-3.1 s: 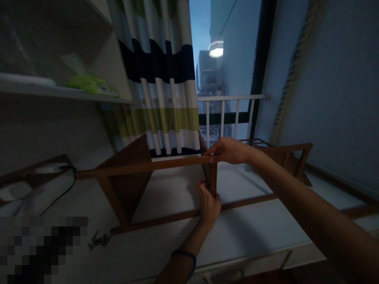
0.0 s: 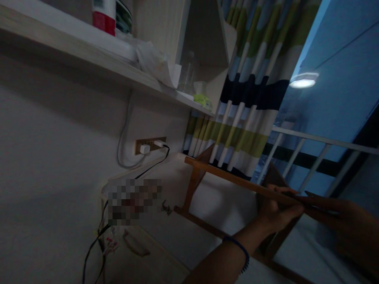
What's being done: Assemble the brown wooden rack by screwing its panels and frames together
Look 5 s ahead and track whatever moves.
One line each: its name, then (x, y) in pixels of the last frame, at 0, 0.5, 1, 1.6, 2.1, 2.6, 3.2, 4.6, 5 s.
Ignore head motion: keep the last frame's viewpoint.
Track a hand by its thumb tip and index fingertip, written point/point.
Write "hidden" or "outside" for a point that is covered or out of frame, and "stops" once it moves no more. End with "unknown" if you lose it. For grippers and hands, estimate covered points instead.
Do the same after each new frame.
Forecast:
brown wooden rack frame with end shelf: hidden (256, 188) (258, 189) (261, 188) (266, 189) (269, 190) (266, 186) stops
brown wooden shelf panel: hidden (274, 203) (275, 209) (274, 210) (282, 223) (286, 215) (285, 216) (273, 213) (272, 212)

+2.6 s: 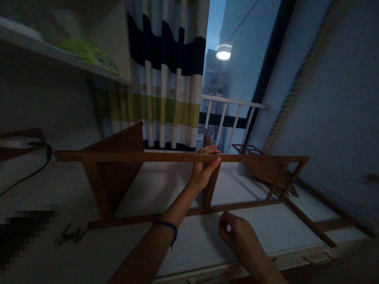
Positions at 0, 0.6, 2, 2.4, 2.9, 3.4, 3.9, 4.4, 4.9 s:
brown wooden shelf panel: (208, 175) (208, 176) (201, 177) (201, 177) (201, 175) (203, 174) stops
left hand: (219, 159)/(220, 154) (220, 161)/(222, 156) (220, 164)/(220, 157) (208, 170)/(219, 151) (212, 171)/(220, 156) (214, 177)/(220, 153) (214, 173)/(220, 153) (211, 172)/(219, 153) (214, 170)/(219, 153)
right hand: (226, 229)/(221, 231) (214, 220)/(210, 222) (208, 220)/(207, 219) (207, 219)/(207, 218) (206, 218)/(204, 219) (206, 219)/(204, 220) (206, 220)/(204, 220) (207, 219)/(204, 220) (208, 217)/(205, 219)

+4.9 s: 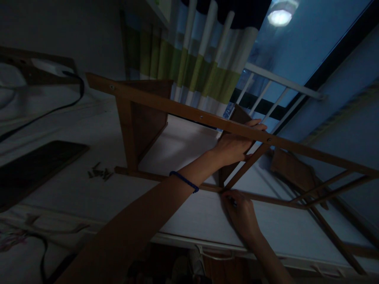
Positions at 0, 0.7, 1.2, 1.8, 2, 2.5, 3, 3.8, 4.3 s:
left hand: (252, 151)/(267, 133) (252, 155)/(265, 126) (247, 157)/(265, 129) (249, 155)/(264, 125) (250, 156)/(264, 124) (252, 155)/(263, 124) (252, 154)/(262, 124) (272, 144)/(265, 123) (271, 138)/(270, 128)
right hand: (226, 197)/(222, 197) (224, 192)/(229, 175) (224, 192)/(223, 178) (225, 192)/(224, 176) (225, 192)/(223, 179) (226, 192)/(224, 183) (225, 193)/(224, 183) (227, 192)/(224, 183) (226, 193)/(227, 178)

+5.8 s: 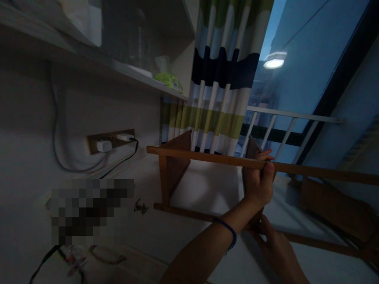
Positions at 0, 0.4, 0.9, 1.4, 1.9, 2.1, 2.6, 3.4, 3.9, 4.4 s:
brown wooden rack frame with end shelf: (243, 163) (249, 153) (252, 131) (257, 111) (231, 121) (222, 121) (217, 124) stops
brown wooden shelf panel: (253, 185) (263, 176) (296, 162) (276, 128) (231, 114) (220, 115) (215, 120) (217, 122) (218, 121) (221, 120)
left hand: (269, 164)/(277, 160) (277, 151)/(286, 146) (280, 116)/(288, 109) (229, 97)/(238, 88) (183, 106)/(191, 99) (174, 112)/(185, 102) (172, 119)/(184, 110) stops
right hand: (255, 231)/(253, 217) (269, 228)/(269, 213) unknown

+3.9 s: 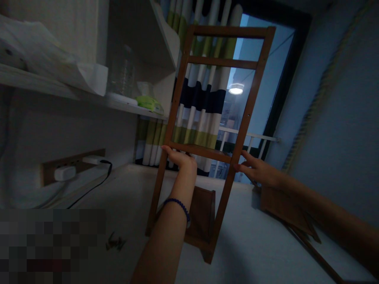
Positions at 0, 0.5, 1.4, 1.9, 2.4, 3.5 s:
brown wooden rack frame with end shelf: (201, 152) (202, 152) (223, 157) (226, 157) (238, 139) (271, 130)
brown wooden shelf panel: (201, 151) (203, 150) (226, 154) (229, 156) (238, 140) (271, 130)
left hand: (161, 147)/(169, 138) (163, 147)/(172, 138) (185, 149)/(193, 141) (190, 147)/(197, 141) (200, 121)/(210, 121) (235, 98)/(242, 106)
right hand: (235, 165)/(232, 156) (235, 165)/(227, 161) (256, 171)/(248, 174) (258, 172)/(250, 177) (277, 155)/(266, 162) (321, 152)/(314, 152)

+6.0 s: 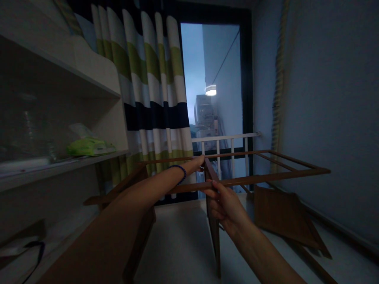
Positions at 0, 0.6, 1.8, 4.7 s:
brown wooden rack frame with end shelf: (198, 183) (200, 182) (202, 181) (226, 178)
brown wooden shelf panel: (213, 217) (213, 216) (213, 212) (228, 214)
left hand: (207, 156)/(208, 161) (207, 161)/(206, 166) (206, 156)/(202, 172) unknown

